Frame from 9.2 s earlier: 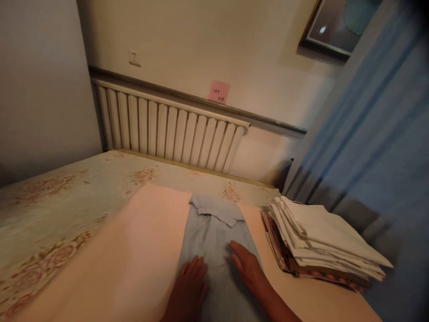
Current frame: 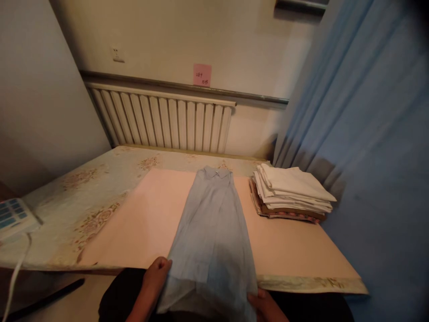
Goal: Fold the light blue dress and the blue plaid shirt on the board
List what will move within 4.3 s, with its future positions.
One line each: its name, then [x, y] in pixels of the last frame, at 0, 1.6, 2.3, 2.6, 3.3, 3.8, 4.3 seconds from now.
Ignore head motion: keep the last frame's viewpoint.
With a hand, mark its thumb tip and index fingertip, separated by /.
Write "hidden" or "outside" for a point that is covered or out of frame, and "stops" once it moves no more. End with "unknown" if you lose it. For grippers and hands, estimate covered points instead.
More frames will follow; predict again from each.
light blue sleeveless dress: [212, 240] [215, 215] stops
left hand: [172, 258]/[164, 268] [185, 214]/[191, 215] [211, 230]/[210, 217] [203, 227]/[200, 216] [197, 227]/[195, 217] stops

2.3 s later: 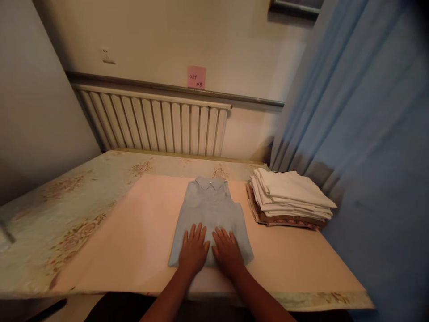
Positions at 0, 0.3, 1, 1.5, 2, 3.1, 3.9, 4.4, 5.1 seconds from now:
left hand: [206, 243]/[205, 228] [198, 240]/[194, 227] [190, 240]/[189, 228] stops
right hand: [215, 248]/[213, 234] [226, 246]/[225, 232] [232, 246]/[231, 234] stops

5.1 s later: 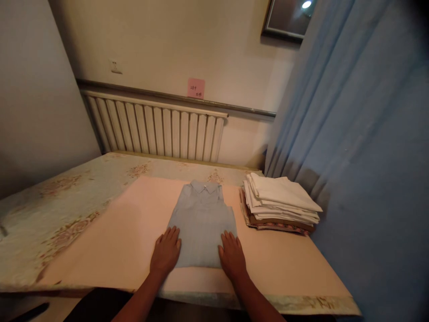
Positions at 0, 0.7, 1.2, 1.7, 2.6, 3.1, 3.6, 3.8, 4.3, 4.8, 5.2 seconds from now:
left hand: [178, 240]/[179, 230] [179, 239]/[179, 229] [179, 239]/[179, 229] [178, 240]/[179, 229] [178, 240]/[179, 230] [178, 240]/[179, 230] [177, 239]/[178, 230] [176, 239]/[177, 230] [176, 239]/[176, 231] [170, 240]/[169, 232] [166, 243]/[164, 243]

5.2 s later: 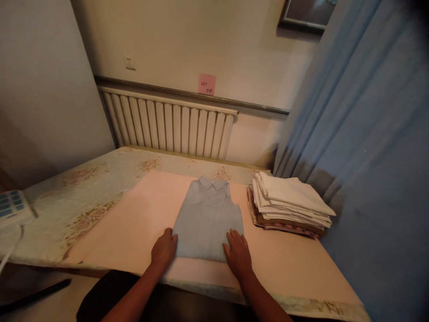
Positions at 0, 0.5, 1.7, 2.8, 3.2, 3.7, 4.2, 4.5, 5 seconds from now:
left hand: [175, 235]/[173, 234] [169, 246]/[168, 241] [195, 232]/[194, 221] [189, 229]/[190, 220] [183, 225]/[185, 218] [180, 223]/[183, 217] stops
right hand: [226, 245]/[226, 235] [218, 262]/[209, 251] [214, 239]/[216, 226] [218, 215]/[222, 209] [224, 212]/[225, 206] [227, 208]/[227, 206] [230, 206]/[229, 205] [220, 212]/[220, 207] [221, 212]/[221, 207]

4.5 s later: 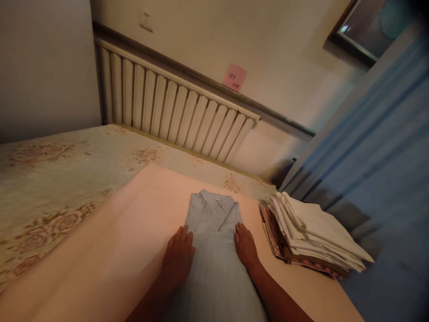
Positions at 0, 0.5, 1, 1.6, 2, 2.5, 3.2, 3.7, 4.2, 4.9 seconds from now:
left hand: [189, 246]/[192, 236] [186, 243]/[191, 232] [186, 243]/[191, 233] [186, 243]/[191, 234] [187, 243]/[192, 235] [188, 243]/[194, 230] [187, 250]/[193, 247] [186, 252]/[191, 252] [183, 245]/[190, 233] [184, 240]/[185, 222]
right hand: [237, 233]/[235, 225] [238, 233]/[236, 225] [226, 275]/[224, 253] [230, 269]/[228, 250] [236, 303]/[232, 275] outside/[257, 296] outside [233, 219]/[229, 216] [220, 196]/[216, 193] [250, 211]/[246, 213]

